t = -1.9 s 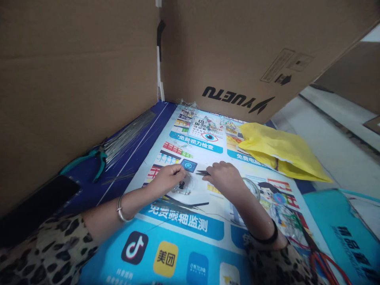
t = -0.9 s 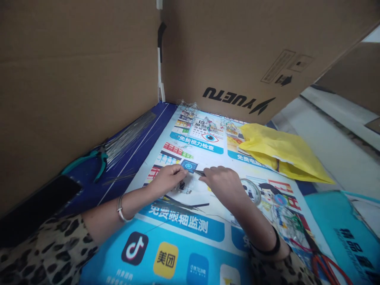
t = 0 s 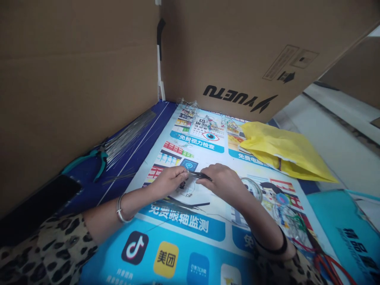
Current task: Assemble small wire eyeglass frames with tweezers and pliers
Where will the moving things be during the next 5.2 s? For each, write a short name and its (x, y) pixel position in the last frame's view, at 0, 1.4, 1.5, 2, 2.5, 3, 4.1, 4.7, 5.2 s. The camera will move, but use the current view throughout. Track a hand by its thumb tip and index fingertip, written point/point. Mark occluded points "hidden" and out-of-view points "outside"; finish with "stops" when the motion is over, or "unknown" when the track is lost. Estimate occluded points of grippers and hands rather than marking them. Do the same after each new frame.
left hand: (188, 174)/(183, 184) (186, 166)/(184, 176) (185, 166)/(185, 176) (185, 165)/(185, 175) (187, 166)/(185, 176) (187, 166)/(185, 177) (187, 169)/(183, 178) (188, 177)/(186, 181) (189, 176)/(186, 182)
right hand: (198, 180)/(203, 178) (200, 175)/(202, 169) (200, 175)/(202, 170) (201, 178)/(204, 172) (199, 179)/(205, 174) (197, 179)/(201, 175) (194, 176)/(198, 171) stops

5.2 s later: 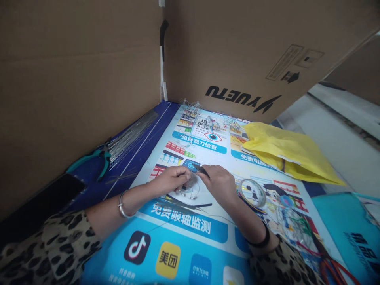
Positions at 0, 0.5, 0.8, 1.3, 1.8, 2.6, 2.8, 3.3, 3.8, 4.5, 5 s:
small dark pliers with yellow handles: (202, 170) (204, 172) (204, 177) (202, 178) stops
right hand: (198, 174)/(202, 170) (198, 175)/(201, 170) (198, 181)/(200, 174) stops

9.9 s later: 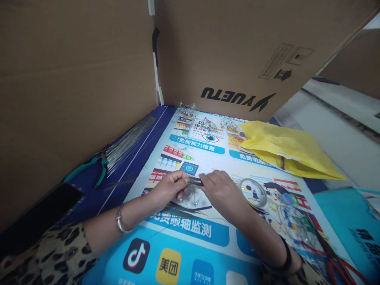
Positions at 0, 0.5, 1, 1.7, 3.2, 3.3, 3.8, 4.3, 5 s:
small dark pliers with yellow handles: (199, 181) (198, 181) (198, 180) (199, 180) (201, 182) (200, 182) (199, 182) (206, 178) (206, 179)
small silver wire eyeglass frame: (188, 188) (187, 188) (188, 188) (187, 186) (188, 186) (188, 187) (188, 188) (185, 179) (186, 181)
left hand: (191, 178)/(187, 186) (189, 180)/(187, 186) (190, 179)/(185, 186) (188, 181)/(185, 184) (189, 182)/(185, 186) (187, 183)/(185, 187) (187, 184)/(185, 187) (186, 171)/(184, 177) (186, 170)/(184, 176)

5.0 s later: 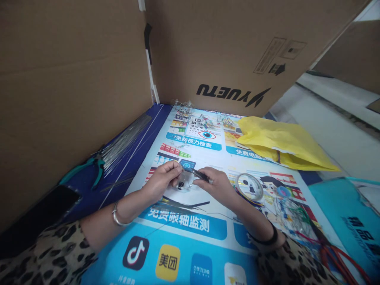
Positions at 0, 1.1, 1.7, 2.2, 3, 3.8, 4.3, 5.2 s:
small silver wire eyeglass frame: (183, 178) (191, 193) (191, 194) (191, 186) stops
left hand: (183, 167)/(180, 174) (192, 183)/(188, 190) (192, 182)/(187, 189) (190, 177)/(186, 184) (191, 178)/(189, 183) (194, 181)/(193, 182) (192, 179)/(195, 184) (192, 180)/(189, 188)
right hand: (194, 181)/(195, 177) (196, 178)/(192, 170) (199, 178)/(200, 177) (200, 176)/(201, 175) (199, 177)/(202, 175) (196, 177)/(198, 175) (194, 176)/(196, 174) (192, 178)/(194, 175)

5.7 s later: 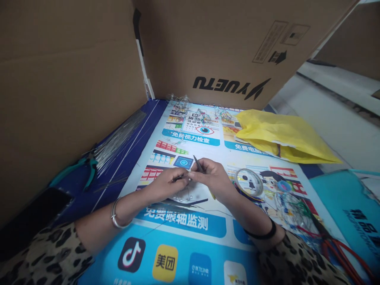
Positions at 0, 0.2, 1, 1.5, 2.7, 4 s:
small dark pliers with yellow handles: (200, 168) (199, 167) (199, 168) (211, 160) (213, 167) (206, 164)
small silver wire eyeglass frame: (187, 186) (187, 186) (186, 184) (176, 181) stops
left hand: (189, 179)/(189, 186) (190, 177)/(188, 185) (188, 178)/(186, 182) (182, 170)/(181, 175) stops
right hand: (189, 174)/(193, 172) (189, 174)/(192, 171) (189, 172)/(192, 171) (204, 160)/(201, 158) (203, 168)/(203, 162) (201, 169)/(197, 166)

